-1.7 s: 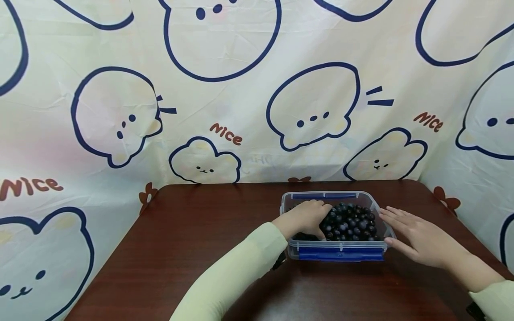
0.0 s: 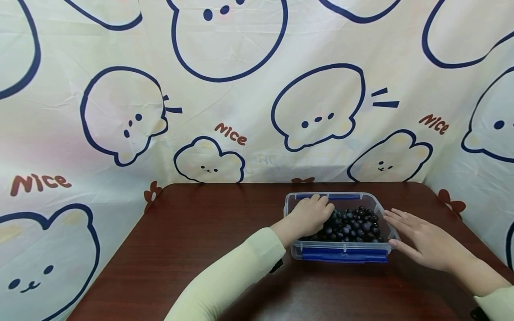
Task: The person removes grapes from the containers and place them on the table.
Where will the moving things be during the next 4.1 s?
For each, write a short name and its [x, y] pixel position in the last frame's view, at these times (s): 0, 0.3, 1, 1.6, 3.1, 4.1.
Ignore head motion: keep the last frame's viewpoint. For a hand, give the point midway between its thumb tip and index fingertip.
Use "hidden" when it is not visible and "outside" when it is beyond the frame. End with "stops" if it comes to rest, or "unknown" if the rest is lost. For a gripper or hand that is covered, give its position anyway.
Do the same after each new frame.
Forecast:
small tapered bunch of dark grapes: [328, 220] [328, 218] [326, 215] [324, 211] [297, 183] [259, 177]
left hand: [321, 214] [323, 208] [325, 207] [327, 204] [300, 177] [263, 173]

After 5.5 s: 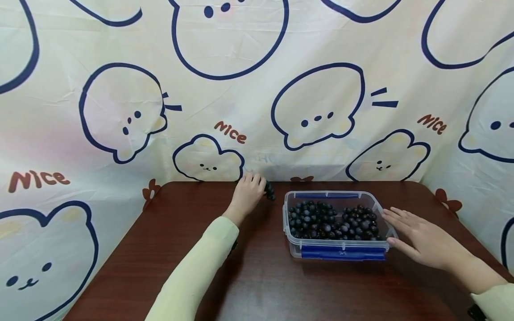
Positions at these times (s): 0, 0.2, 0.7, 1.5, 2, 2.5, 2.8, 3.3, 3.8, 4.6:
small tapered bunch of dark grapes: [257, 190] [257, 192] [254, 198] [253, 200] stops
left hand: [258, 185] [258, 187] [255, 194] [252, 198] [250, 199] [250, 201] [251, 202] [252, 200] [251, 194] [274, 185]

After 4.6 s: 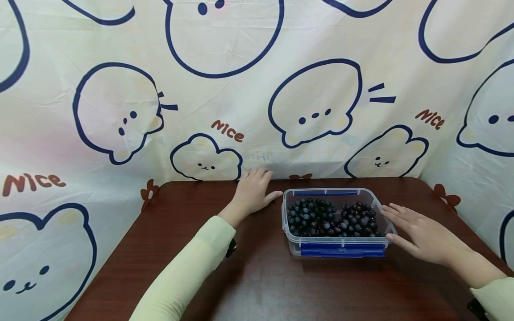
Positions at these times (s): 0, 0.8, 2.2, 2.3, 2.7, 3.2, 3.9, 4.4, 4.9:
left hand: [272, 184] [308, 196] [310, 210] stops

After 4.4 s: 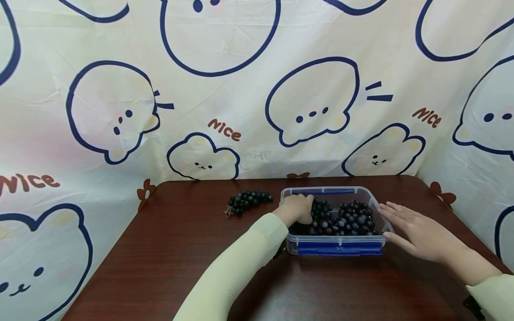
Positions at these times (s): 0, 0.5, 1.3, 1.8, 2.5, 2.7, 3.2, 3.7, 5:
full bunch of dark grapes: [313, 212] [313, 212] [313, 211] [314, 206] [317, 200] [317, 198] [316, 196] [314, 193] [304, 182]
left hand: [307, 208] [306, 209] [308, 205] [311, 201] [316, 196] [318, 197] [317, 192] [315, 187] [302, 171]

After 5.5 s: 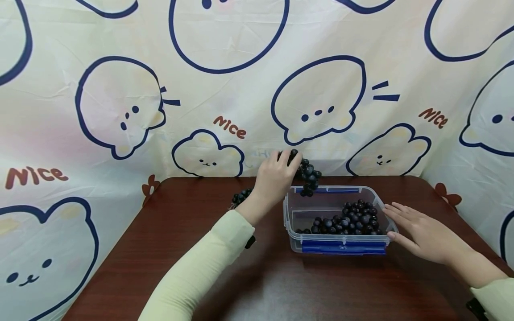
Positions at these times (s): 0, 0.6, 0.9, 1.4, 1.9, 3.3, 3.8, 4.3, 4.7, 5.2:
full bunch of dark grapes: [295, 169] [266, 159] [251, 158] [227, 162] [211, 166] [211, 184] [211, 186] stops
left hand: [290, 158] [261, 148] [246, 148] [221, 153] [203, 159] [204, 180] [204, 182] [204, 184] [204, 186] [202, 188]

